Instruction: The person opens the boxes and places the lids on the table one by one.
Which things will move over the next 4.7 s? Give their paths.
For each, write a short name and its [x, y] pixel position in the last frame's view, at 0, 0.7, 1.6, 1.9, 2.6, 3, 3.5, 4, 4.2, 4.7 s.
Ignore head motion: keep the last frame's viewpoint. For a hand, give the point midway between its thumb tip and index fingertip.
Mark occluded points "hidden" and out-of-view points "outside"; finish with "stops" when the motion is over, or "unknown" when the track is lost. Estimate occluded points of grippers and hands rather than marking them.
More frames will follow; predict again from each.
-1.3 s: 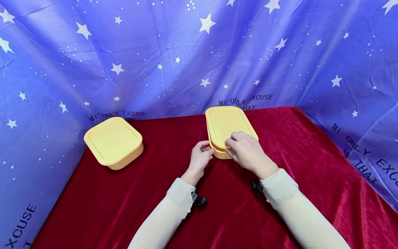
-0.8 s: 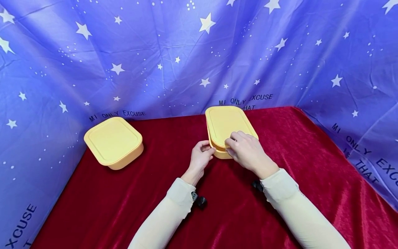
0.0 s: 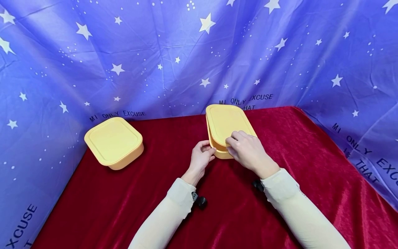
yellow plastic lid: [231, 125] [230, 123] [231, 122] [231, 121] [231, 120] [231, 118] [232, 117] [233, 116] [234, 115] [235, 113]
right hand: [234, 146] [236, 144] [237, 143] [238, 142] [239, 140] [241, 139] [243, 136] [246, 136] [248, 135] [251, 133]

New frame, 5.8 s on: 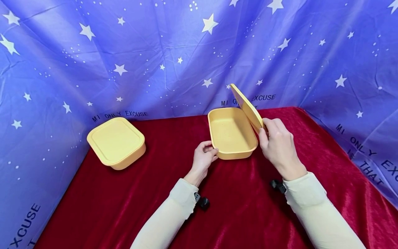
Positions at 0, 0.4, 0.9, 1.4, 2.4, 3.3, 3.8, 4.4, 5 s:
yellow plastic lid: [248, 110] [251, 110] [255, 110] [258, 111] [265, 111] [271, 111] [274, 112] [278, 113] [282, 115]
right hand: [269, 125] [274, 122] [278, 121] [282, 120] [292, 117] [303, 117] [307, 118] [311, 123] [316, 126]

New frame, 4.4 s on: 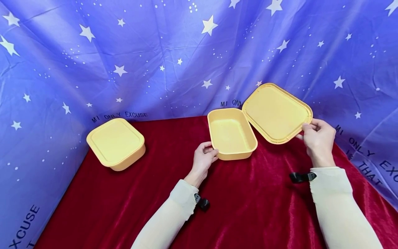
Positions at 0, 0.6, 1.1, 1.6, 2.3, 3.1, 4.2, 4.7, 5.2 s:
yellow plastic lid: [277, 113] [282, 116] [284, 119] [284, 121] [285, 124] [283, 127] [283, 129] [281, 131] [279, 132]
right hand: [310, 123] [315, 127] [316, 130] [315, 134] [314, 137] [313, 139] [311, 142] [310, 145] [307, 148]

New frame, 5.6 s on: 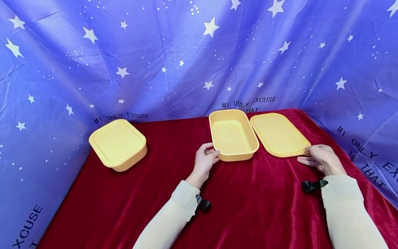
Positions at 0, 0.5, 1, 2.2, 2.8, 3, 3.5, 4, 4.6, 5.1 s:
left hand: [223, 148] [223, 148] [223, 149] [223, 149] [218, 148] [214, 148] [203, 148] [198, 147] [191, 146] [183, 146]

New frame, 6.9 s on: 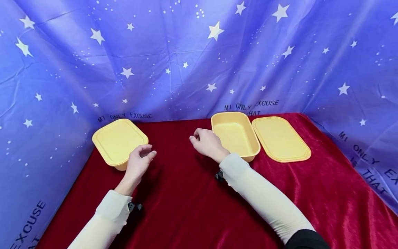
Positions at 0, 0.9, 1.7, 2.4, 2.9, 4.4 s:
left hand: [159, 150] [143, 152] [128, 155] [114, 157] [109, 160] [113, 161]
right hand: [198, 138] [179, 144] [169, 143] [161, 142] [155, 142] [149, 143]

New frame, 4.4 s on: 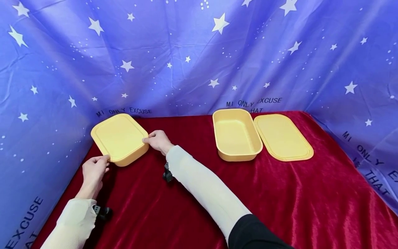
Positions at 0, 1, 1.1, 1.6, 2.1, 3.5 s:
yellow plastic box with lid: [120, 140] [121, 140] [121, 140] [124, 140] [128, 140] [140, 141]
left hand: [112, 157] [113, 158] [113, 158] [115, 158] [117, 158] [126, 158]
right hand: [149, 140] [150, 141] [150, 141] [152, 142] [155, 145] [164, 149]

